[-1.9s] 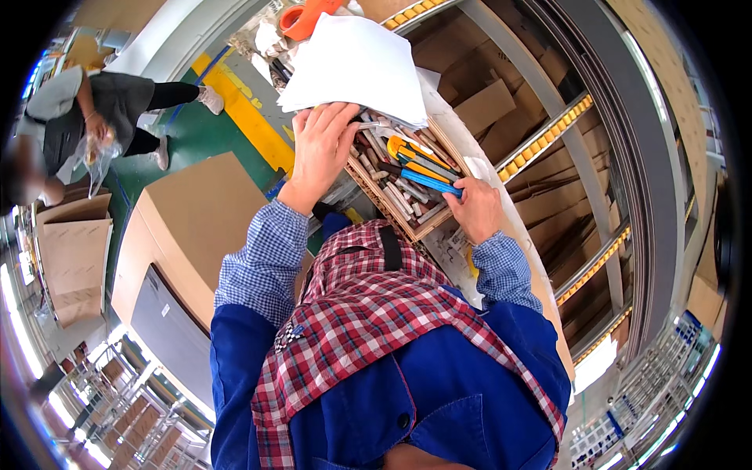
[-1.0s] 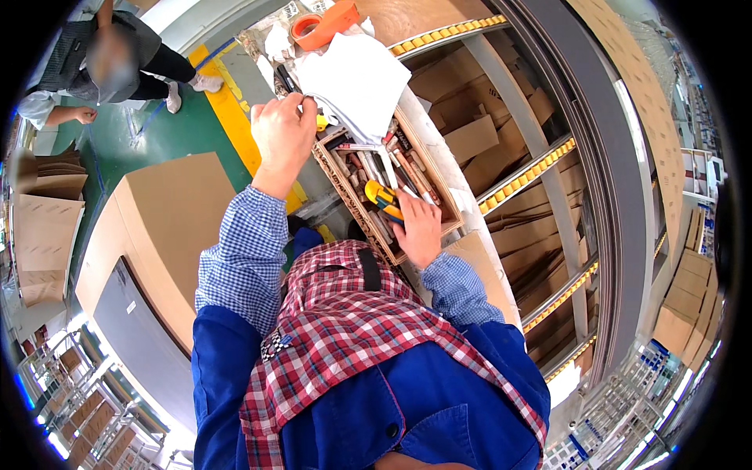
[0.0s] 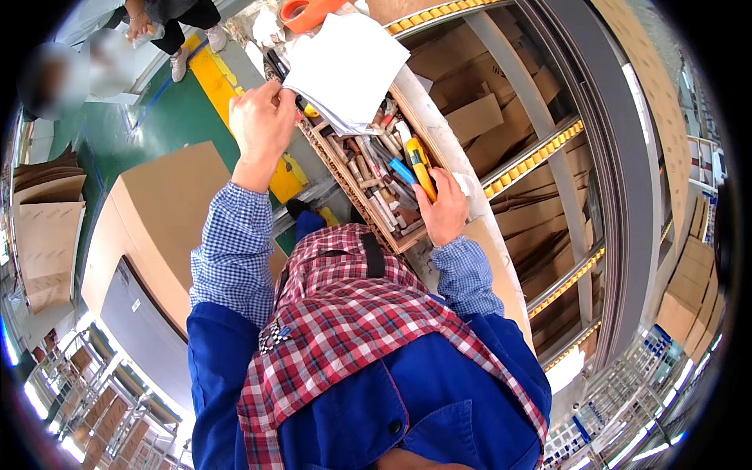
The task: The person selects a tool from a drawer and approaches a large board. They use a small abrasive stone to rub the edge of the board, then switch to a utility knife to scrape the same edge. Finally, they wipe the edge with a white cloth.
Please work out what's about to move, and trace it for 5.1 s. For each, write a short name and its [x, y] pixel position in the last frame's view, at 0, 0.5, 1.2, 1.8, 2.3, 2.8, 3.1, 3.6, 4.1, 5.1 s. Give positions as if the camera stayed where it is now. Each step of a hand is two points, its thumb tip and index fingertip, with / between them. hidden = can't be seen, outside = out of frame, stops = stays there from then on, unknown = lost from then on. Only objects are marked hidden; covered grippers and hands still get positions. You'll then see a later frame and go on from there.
stack of white paper sheets: [348, 68] [354, 76] [355, 57] [352, 55] [353, 54] [354, 64] [361, 77] [358, 67] [373, 72] [367, 68]
blue utility knife: [403, 173] [399, 177] [423, 198] hidden hidden hidden [400, 192] hidden hidden [412, 187]
left hand: [284, 88]/[277, 99] [313, 114]/[305, 123] [315, 69]/[305, 90] [306, 62]/[295, 81] [303, 64]/[294, 83] [327, 94]/[311, 106] [356, 138]/[337, 130] [355, 126]/[343, 117] [349, 125]/[347, 121] [310, 258]/[307, 257]
right hand: [419, 186]/[434, 172] [418, 190]/[420, 181] [365, 183]/[360, 159] [364, 162]/[359, 132] [367, 170]/[360, 142] [399, 197]/[392, 182] [417, 210]/[412, 196] [353, 160]/[350, 147] [361, 146]/[360, 137] [421, 196]/[429, 186]

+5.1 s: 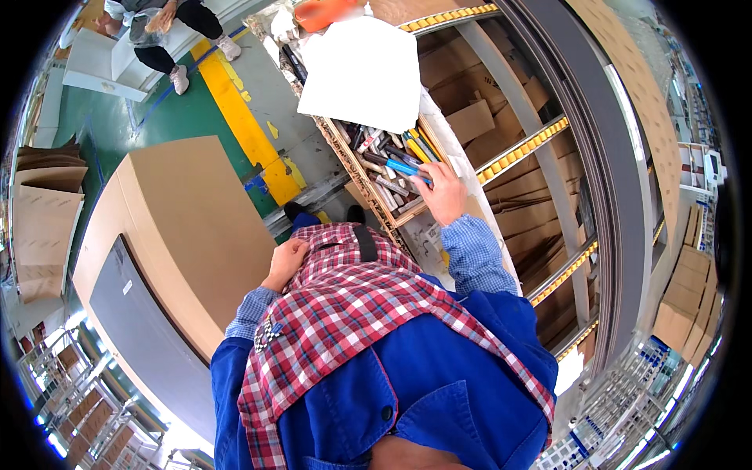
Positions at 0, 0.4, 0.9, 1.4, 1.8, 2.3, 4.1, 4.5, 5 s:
left hand: [306, 244]/[304, 245] [300, 243]/[296, 247] [250, 195]/[252, 195] [156, 157]/[141, 155] [160, 180]/[156, 176] [149, 200]/[152, 202] [57, 130]/[59, 131] [53, 126]/[54, 127] [51, 121]/[52, 121]
right hand: [415, 179]/[423, 169] [421, 184]/[423, 180] [238, 115]/[236, 112] [175, 104]/[178, 102] [142, 71]/[144, 70] [103, 100]/[105, 101] [61, 86]/[64, 83] [56, 81]/[58, 79] [50, 87]/[53, 86]

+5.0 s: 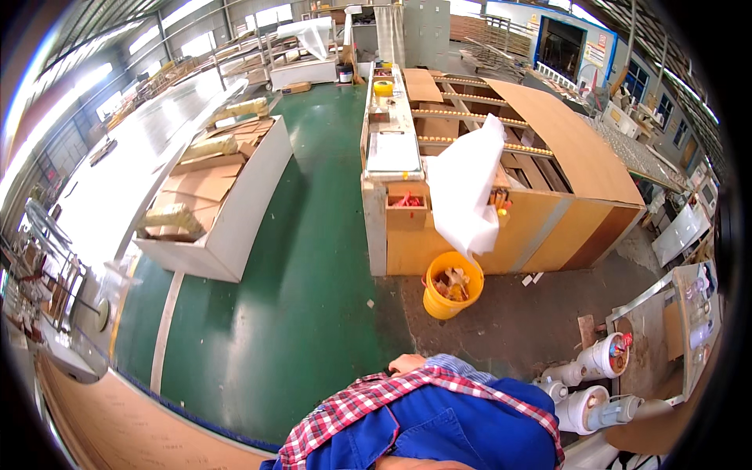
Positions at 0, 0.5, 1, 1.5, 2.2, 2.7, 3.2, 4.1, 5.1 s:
left hand: [312, 418]/[315, 420] [269, 310]/[270, 315] [263, 254]/[263, 258] [277, 167]/[277, 170] [329, 121]/[328, 124] [369, 74]/[370, 74] [371, 80]/[373, 80] [372, 73]/[375, 72] [366, 84]/[368, 83]
right hand: [391, 377]/[391, 370] [354, 267]/[355, 266] [313, 159]/[315, 158] [335, 121]/[335, 123] [359, 89]/[360, 87] [365, 84]/[369, 82] [367, 91]/[368, 90] stops

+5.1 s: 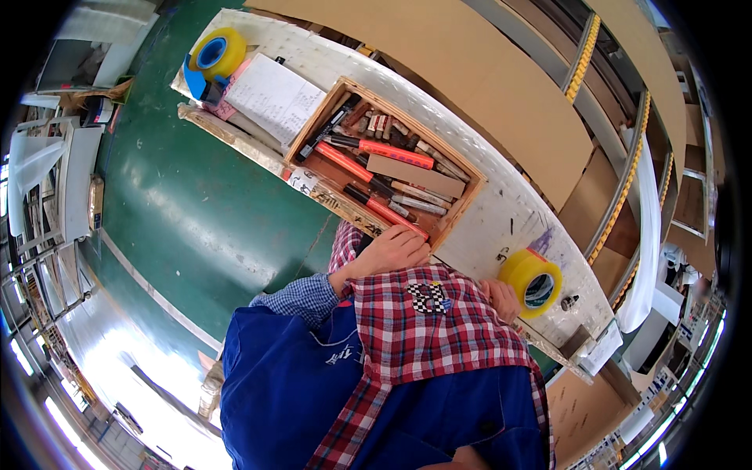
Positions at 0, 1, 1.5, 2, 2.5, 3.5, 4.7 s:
red marker with black cap: [388, 152] [388, 152] [394, 155] [384, 207] [380, 204] hidden hidden
red marker with black cap: [383, 210] [352, 198] [403, 229] [403, 229] [403, 229] hidden hidden
left hand: [426, 257]/[425, 245] [422, 233]/[408, 218] [416, 190]/[412, 161] [384, 156]/[385, 147] [382, 146]/[377, 119] [451, 146]/[450, 131] [580, 381]/[576, 378]
right hand: [484, 283]/[486, 283] [482, 281]/[484, 282] [482, 281]/[484, 282] [483, 282]/[485, 283] [480, 282]/[483, 285] [512, 310]/[522, 305] [573, 388]/[576, 386]

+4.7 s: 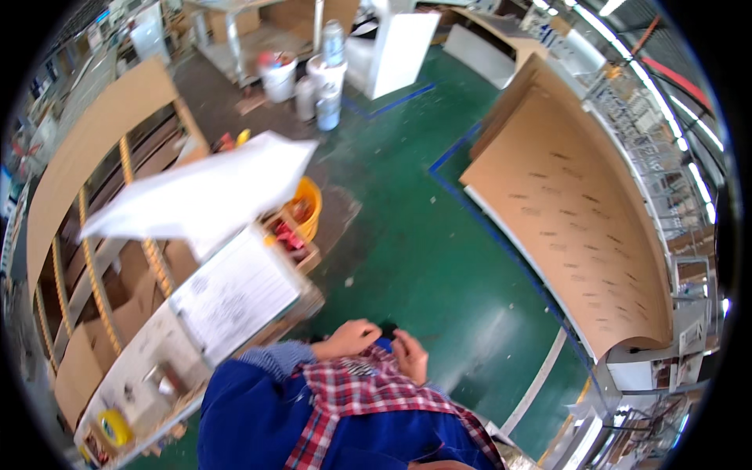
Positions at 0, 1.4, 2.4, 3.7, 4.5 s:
left hand: [377, 334]/[377, 334] [451, 119]/[448, 120] [430, 67]/[426, 69] [446, 20]/[443, 20] [425, 9]/[423, 10]
right hand: [395, 343]/[396, 333] [484, 111]/[484, 113] [494, 35]/[491, 35] [469, 15]/[467, 15] [457, 16]/[458, 18]

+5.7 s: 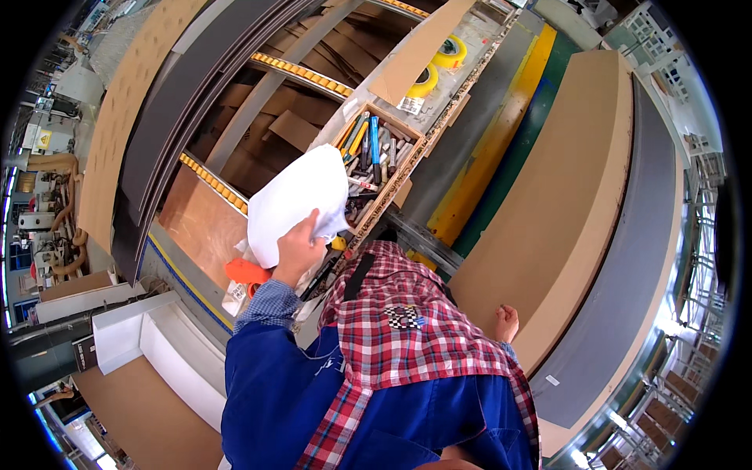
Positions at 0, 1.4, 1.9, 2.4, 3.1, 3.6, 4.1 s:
yellow and black utility knife: [356, 139] [356, 139] [356, 139] [398, 152] [381, 152] stops
small pale abrasive stick: hidden hidden hidden hidden hidden [369, 155] [380, 172]
left hand: [316, 236]/[314, 212] [318, 270]/[331, 253] [376, 176]/[363, 160] [403, 197]/[402, 179] [355, 146]/[359, 143] [373, 159]/[369, 143] [378, 181]/[374, 159]
right hand: [498, 309]/[500, 308] [474, 294]/[477, 288] [469, 307]/[472, 301] [472, 301]/[474, 294] [466, 301]/[469, 295] [441, 213]/[435, 207] [409, 184]/[405, 171]

